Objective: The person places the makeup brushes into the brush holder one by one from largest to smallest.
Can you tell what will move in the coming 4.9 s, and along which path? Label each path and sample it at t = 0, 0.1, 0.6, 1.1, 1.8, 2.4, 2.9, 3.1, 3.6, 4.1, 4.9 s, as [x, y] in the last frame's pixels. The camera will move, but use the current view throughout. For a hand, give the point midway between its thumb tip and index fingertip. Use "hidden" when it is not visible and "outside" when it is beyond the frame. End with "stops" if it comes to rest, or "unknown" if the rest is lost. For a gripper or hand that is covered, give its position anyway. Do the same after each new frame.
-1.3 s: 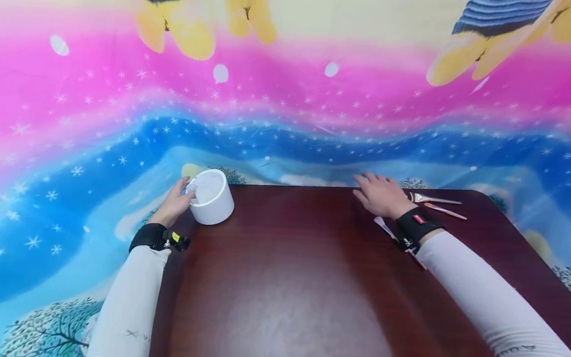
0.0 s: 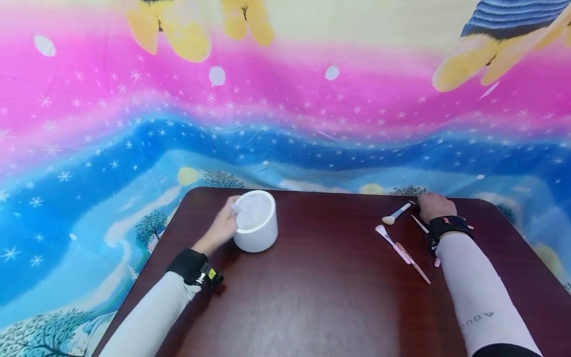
white round brush holder: [255, 221] [267, 226] [293, 233] [301, 234] stops
wide flat metallic brush: [419, 180] [417, 176] [404, 157] [349, 166] [316, 196] [305, 202] stops
blue-handled brush with beige bristles: [397, 213] [397, 213] [397, 213] [397, 213] [397, 213] [397, 213] [397, 213] [397, 213] [395, 215] [388, 184] [332, 179]
left hand: [243, 205] [255, 208] [284, 212] [297, 214] [303, 209] stops
right hand: [427, 208] [423, 201] [402, 153] [351, 157] [318, 192] [342, 181] [395, 205] [400, 212] [401, 217] [388, 186] [333, 183]

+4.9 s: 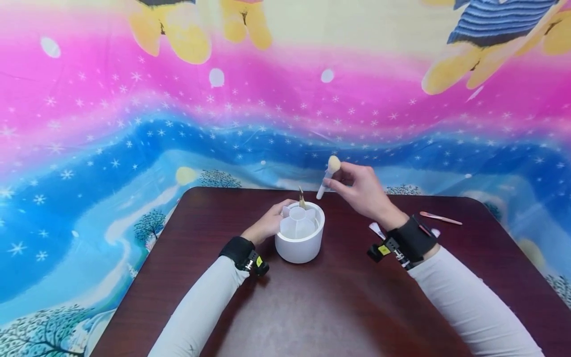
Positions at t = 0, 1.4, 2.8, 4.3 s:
blue-handled brush with beige bristles: [328, 177] [306, 206] stops
short pink brush with pale bristles: [434, 236] [434, 236] [440, 241] [316, 218]
right hand: [329, 181] [417, 184] [449, 229] [344, 197]

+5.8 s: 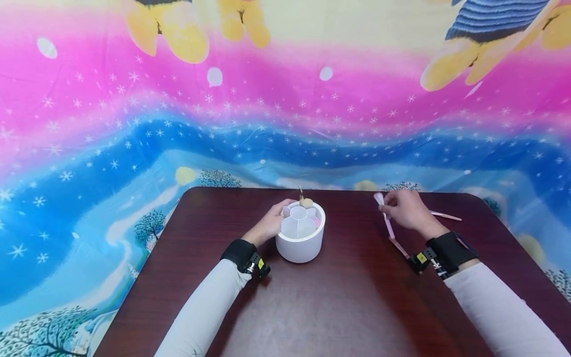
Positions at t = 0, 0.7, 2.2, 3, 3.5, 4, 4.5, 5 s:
pink brush with white bristles: [385, 215] [338, 189] [318, 210] stops
slim rose-gold brush with orange tip: [443, 215] [443, 215] [443, 215] [432, 215] [427, 200] [366, 183] [313, 220] [313, 230]
right hand: [384, 210] [342, 188] [424, 184] [438, 222] [424, 194] [371, 181] [317, 217] [359, 195]

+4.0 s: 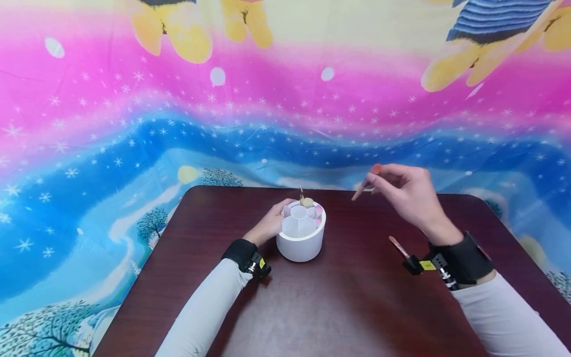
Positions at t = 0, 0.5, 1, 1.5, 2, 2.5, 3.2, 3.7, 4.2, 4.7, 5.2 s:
slim rose-gold brush with orange tip: [367, 182] [313, 219] [314, 229] stops
slim rose-gold brush: [402, 251] [402, 251] [402, 251] [402, 251] [408, 254] [378, 217] [313, 219] [311, 232] stops
thin white brush: [417, 223] [417, 223] [417, 223] [417, 223] [417, 223] [417, 223] [417, 223] [417, 223] [417, 223] [412, 219] [397, 200]
right hand: [372, 181] [318, 216] [360, 194] [402, 209] [405, 249] [378, 214] [319, 218] [351, 196] [415, 200] [417, 222] [398, 199]

